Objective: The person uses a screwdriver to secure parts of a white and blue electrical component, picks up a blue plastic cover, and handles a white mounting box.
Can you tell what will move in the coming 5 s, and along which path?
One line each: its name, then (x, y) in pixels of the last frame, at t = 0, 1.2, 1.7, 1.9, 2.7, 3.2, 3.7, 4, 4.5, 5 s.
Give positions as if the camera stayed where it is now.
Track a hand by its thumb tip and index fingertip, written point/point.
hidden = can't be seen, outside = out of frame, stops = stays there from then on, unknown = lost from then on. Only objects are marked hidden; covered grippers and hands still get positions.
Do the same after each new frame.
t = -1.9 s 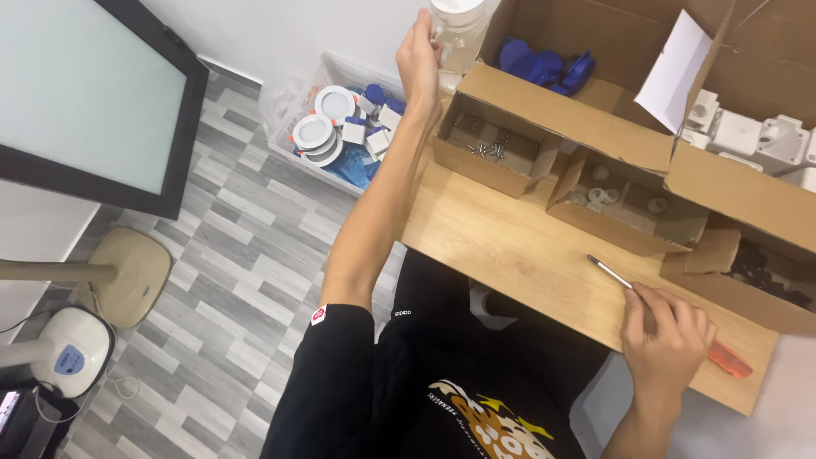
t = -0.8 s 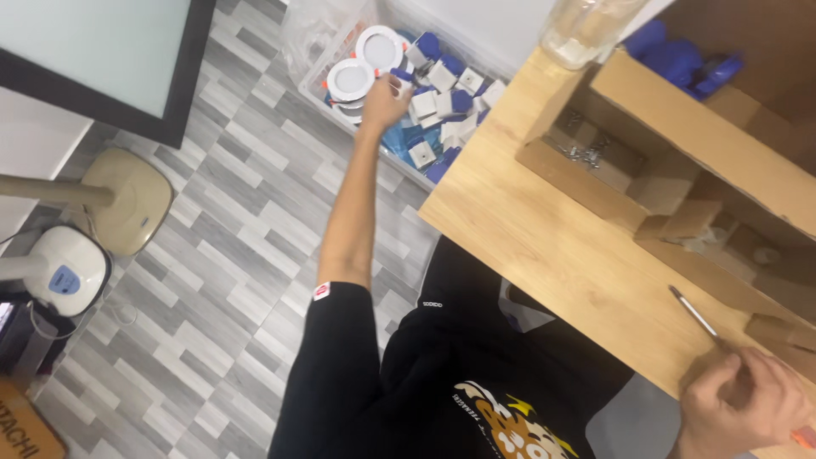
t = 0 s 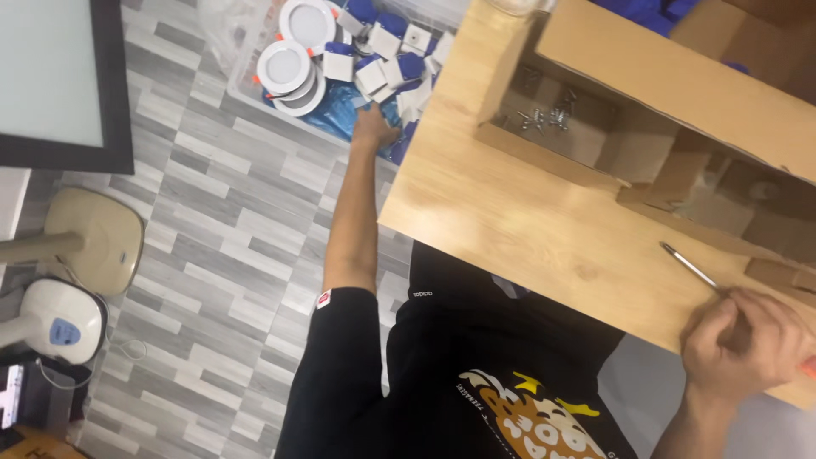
white socket box with blue cover: hidden (652, 312) (663, 296) (664, 295) (679, 296) stops
left hand: (400, 131)/(376, 107) (638, 340)/(670, 301) (661, 302)/(690, 296) (670, 307)/(684, 294) (687, 306)/(686, 301) (659, 299)/(689, 308) (657, 300)/(688, 316) (674, 313)/(689, 295) (680, 305)/(689, 303) (679, 311)/(681, 290)
right hand: (740, 303)/(737, 297) (686, 326)/(726, 312) (631, 303)/(683, 267) (630, 303)/(680, 267) (631, 300)/(689, 264) (631, 299)/(688, 266) stops

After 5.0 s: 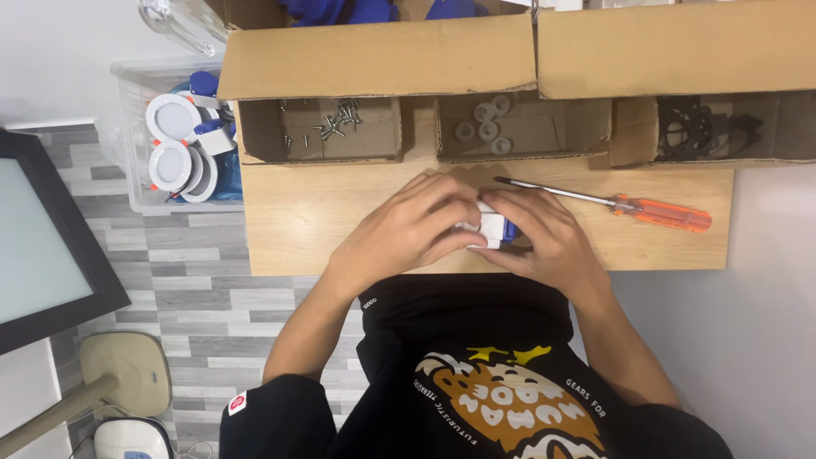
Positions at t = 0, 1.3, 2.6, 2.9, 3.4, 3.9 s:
orange-handled screwdriver: (607, 201) (607, 201) (625, 247) (619, 245) (616, 252) (611, 251)
white socket box with blue cover: (490, 227) (492, 224) (465, 209) stops
left hand: (486, 242)/(479, 222) (513, 263)/(500, 236) (488, 230)/(479, 196) stops
right hand: (474, 240)/(484, 197) (561, 242)/(582, 215) (715, 262)/(709, 246) (705, 257)/(702, 243) (685, 258)/(673, 246) (661, 273)/(678, 260)

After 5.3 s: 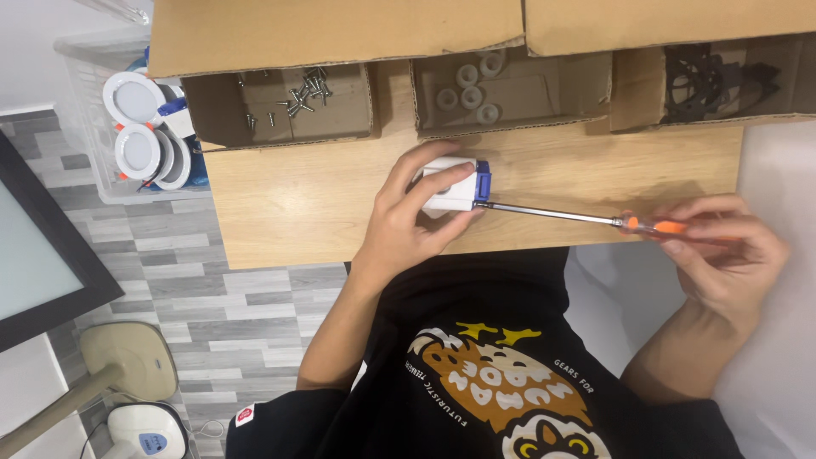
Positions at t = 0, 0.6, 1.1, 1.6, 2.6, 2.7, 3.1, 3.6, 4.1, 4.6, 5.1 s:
orange-handled screwdriver: (617, 222) (616, 224) (611, 226) (614, 227) (620, 229) (620, 227) (620, 227) (619, 225) (626, 228) (627, 235) (639, 221)
small metal screw: hidden hidden hidden hidden (480, 203) (480, 203) (480, 203) (480, 203) (484, 208) (490, 226) hidden
left hand: (480, 206)/(469, 169) (481, 204)/(468, 168) (481, 205)/(469, 167) (480, 205)/(469, 167) (480, 203)/(470, 167) (481, 202)/(469, 166) (482, 202)/(470, 166) (481, 201)/(471, 167) (483, 205)/(471, 167) (488, 220)/(488, 220) (323, 117)/(305, 99)
right hand: (665, 243)/(690, 232) (667, 242)/(685, 224) (660, 229)/(667, 213) (689, 209)/(663, 212) (670, 246)/(690, 228) (663, 248)/(695, 232) (687, 217)/(685, 207) (683, 267)/(683, 209) (698, 243)/(702, 230) (705, 248)/(710, 235) (722, 243)/(721, 229)

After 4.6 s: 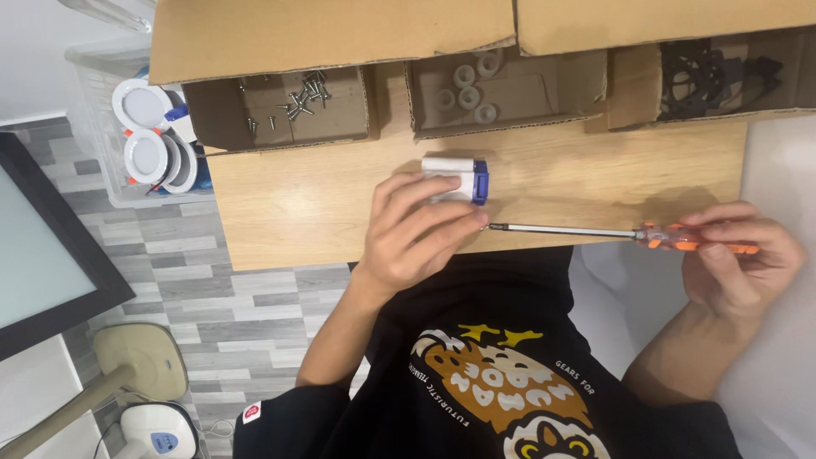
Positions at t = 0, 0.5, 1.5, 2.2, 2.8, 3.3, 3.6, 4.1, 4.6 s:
orange-handled screwdriver: (629, 233) (640, 220) (629, 219) (618, 221) (611, 233) (604, 243) (604, 232) (606, 224) (610, 230)
white socket box with blue cover: (455, 181) (460, 185) (453, 189) (451, 196) stops
left hand: (484, 219)/(483, 220) (317, 119)/(298, 103) (472, 208)/(458, 187) (478, 211)/(476, 181) stops
right hand: (707, 245)/(713, 233) (725, 240)/(724, 226) (722, 236)/(719, 217) (702, 230)/(697, 214) (696, 229)/(665, 229) (672, 237)/(649, 269) (660, 246)/(650, 228) (648, 245)/(664, 234) (664, 244)/(674, 229)

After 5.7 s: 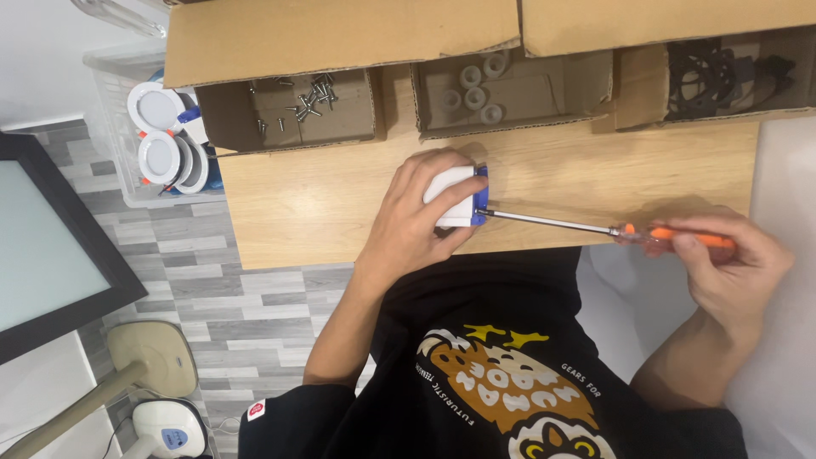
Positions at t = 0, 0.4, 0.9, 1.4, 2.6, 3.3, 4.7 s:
orange-handled screwdriver: (613, 231) (615, 228) (618, 228) (618, 232) (619, 233) (617, 232) (645, 243)
white socket box with blue cover: (455, 196) (455, 196) (455, 196) (455, 195) (457, 196) (455, 197) (455, 223)
left hand: (484, 213)/(481, 182) (481, 212)/(481, 181) (482, 213)/(480, 179) (483, 213)/(480, 179) (486, 215)/(482, 181) (472, 211)/(480, 183) (346, 177)/(362, 178)
right hand: (673, 229)/(675, 221) (690, 226)/(673, 207) (662, 247)/(691, 228) (667, 248)/(681, 228) (677, 230)/(677, 225) (673, 240)/(676, 232) (708, 270)/(724, 264)

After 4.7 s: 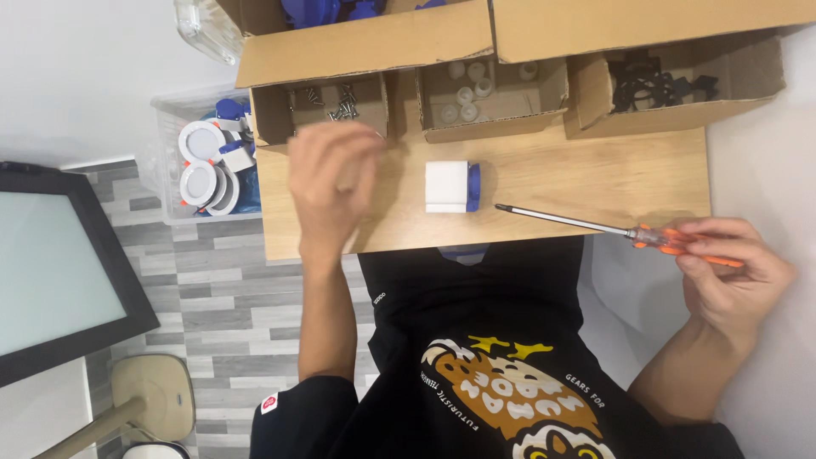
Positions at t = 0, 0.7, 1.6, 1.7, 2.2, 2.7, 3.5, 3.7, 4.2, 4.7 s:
orange-handled screwdriver: (624, 232) (612, 204) (600, 206) (599, 204) (597, 206) (595, 212) (598, 208) (594, 215) (598, 212) (601, 214)
white socket box with blue cover: (451, 186) (466, 179) (456, 173) stops
left hand: (366, 147)/(379, 147) (491, 189)/(476, 155) (480, 189)/(472, 179) (479, 188)/(474, 176) (473, 194)/(476, 183) (475, 195)/(480, 182) (469, 192)/(480, 180) stops
right hand: (680, 251)/(693, 245) (684, 213)/(696, 198) (673, 210)/(677, 198) (671, 207)/(675, 195) (663, 203)/(660, 196) (645, 230)/(658, 213) (640, 224)/(667, 200) (657, 190)/(641, 199) (642, 224)/(664, 204) (650, 218)/(664, 206)

